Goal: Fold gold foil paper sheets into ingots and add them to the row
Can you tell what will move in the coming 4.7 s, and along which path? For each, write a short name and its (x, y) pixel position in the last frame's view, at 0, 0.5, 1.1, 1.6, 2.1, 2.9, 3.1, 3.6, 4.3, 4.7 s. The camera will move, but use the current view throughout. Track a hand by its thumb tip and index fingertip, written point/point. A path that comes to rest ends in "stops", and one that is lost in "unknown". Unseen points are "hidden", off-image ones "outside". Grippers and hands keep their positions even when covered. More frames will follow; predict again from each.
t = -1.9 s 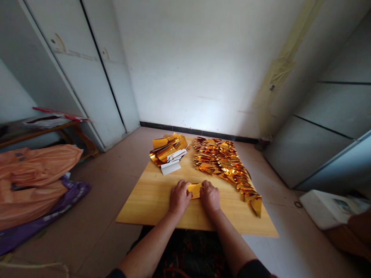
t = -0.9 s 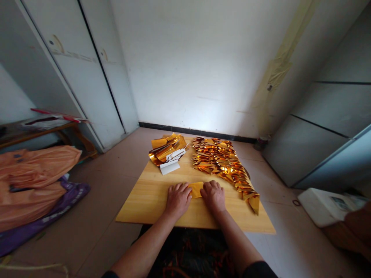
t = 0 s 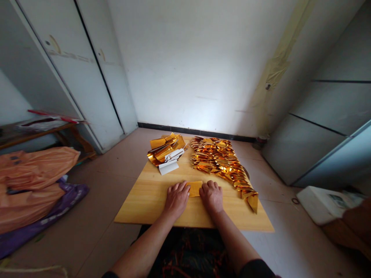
left hand: (187, 193)/(191, 187) (188, 193)/(191, 187) (188, 193)/(191, 187) (187, 193)/(191, 187) (187, 193)/(191, 187) (189, 200)/(190, 188) (189, 196)/(190, 188) (187, 185)/(188, 187) (187, 181)/(183, 184) (185, 182)/(183, 186)
right hand: (203, 188)/(204, 189) (195, 192)/(201, 181) (202, 193)/(202, 185) (210, 191)/(206, 183) (196, 194)/(200, 185) (197, 198)/(199, 189) (198, 199)/(199, 191) (200, 186)/(197, 187) (199, 182)/(199, 182) (199, 182)/(200, 184)

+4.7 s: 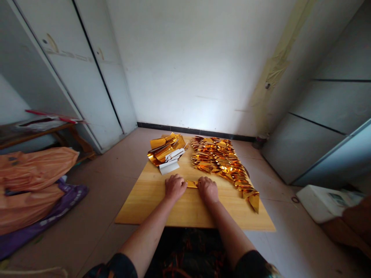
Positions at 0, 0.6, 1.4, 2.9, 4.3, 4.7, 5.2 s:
left hand: (185, 182)/(183, 186) (185, 183)/(184, 182) (190, 186)/(188, 184) (186, 188)/(188, 180) (186, 185)/(185, 189) stops

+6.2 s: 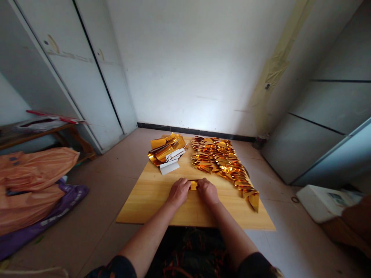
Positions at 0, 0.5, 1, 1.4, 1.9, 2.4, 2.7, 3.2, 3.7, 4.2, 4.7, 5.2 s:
gold foil paper sheet: (194, 185) (192, 185) (192, 185) (193, 185) (194, 185) (194, 188) (195, 189) (195, 188) (195, 191) stops
left hand: (186, 186)/(189, 189) (187, 194)/(190, 192) (187, 196)/(190, 193) (186, 198)/(191, 191) (188, 188)/(191, 184) (190, 193)/(189, 194) (187, 193)/(189, 192) (186, 193)/(188, 182) (183, 197)/(189, 195) (186, 204)/(191, 197) (186, 203)/(191, 198) (188, 192)/(188, 195)
right hand: (200, 186)/(198, 186) (194, 188)/(198, 186) (204, 188)/(200, 187) (206, 187)/(202, 187) (203, 189)/(201, 187) (202, 193)/(200, 195) (204, 190)/(203, 179) (204, 192)/(201, 189) (205, 193)/(200, 194) (202, 194)/(196, 192) (206, 197)/(200, 195) (202, 190)/(198, 180)

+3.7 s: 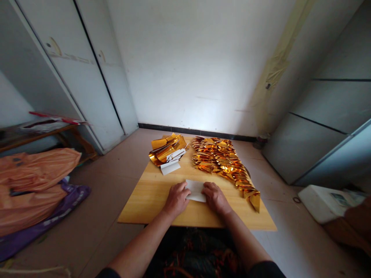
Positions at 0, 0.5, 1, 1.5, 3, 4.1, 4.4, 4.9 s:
left hand: (184, 197)/(190, 195) (187, 204)/(191, 197) (187, 203)/(192, 198) (189, 192)/(189, 195) (188, 193)/(191, 192) (191, 203)/(192, 196) (191, 203)/(195, 201) (196, 203)/(196, 202)
right hand: (206, 193)/(201, 195) (202, 195)/(197, 192) (207, 197)/(201, 195) (202, 190)/(199, 180) (197, 195)/(193, 192) (201, 203)/(199, 200) (200, 201)/(200, 201) (203, 205)/(200, 201)

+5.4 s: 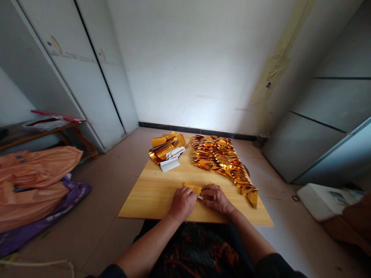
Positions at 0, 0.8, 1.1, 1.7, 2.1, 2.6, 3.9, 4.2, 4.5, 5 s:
left hand: (195, 196)/(195, 200) (192, 205)/(196, 201) (192, 205)/(197, 201) (193, 205)/(199, 201) (193, 197)/(194, 197) (188, 192)/(190, 194) (190, 196)/(191, 198) (189, 197)/(191, 199) (183, 202)/(191, 197) (181, 204)/(188, 201)
right hand: (201, 201)/(200, 196) (200, 194)/(201, 195) (199, 194)/(200, 195) (205, 193)/(200, 192) (202, 196)/(196, 195) (198, 198)/(195, 197) (194, 199)/(192, 197) (194, 195)/(193, 197) (194, 192)/(194, 195) (195, 191)/(195, 194)

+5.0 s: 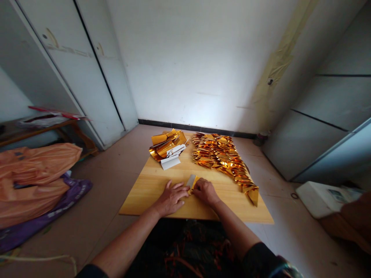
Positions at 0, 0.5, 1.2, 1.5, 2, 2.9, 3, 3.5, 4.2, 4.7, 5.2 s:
left hand: (182, 201)/(188, 198) (184, 205)/(192, 195) (189, 200)/(192, 197) (189, 191)/(191, 193) (186, 188)/(187, 190) (187, 189)/(186, 192) (187, 190)/(187, 192) (188, 191)/(189, 191) (188, 193)/(191, 192) stops

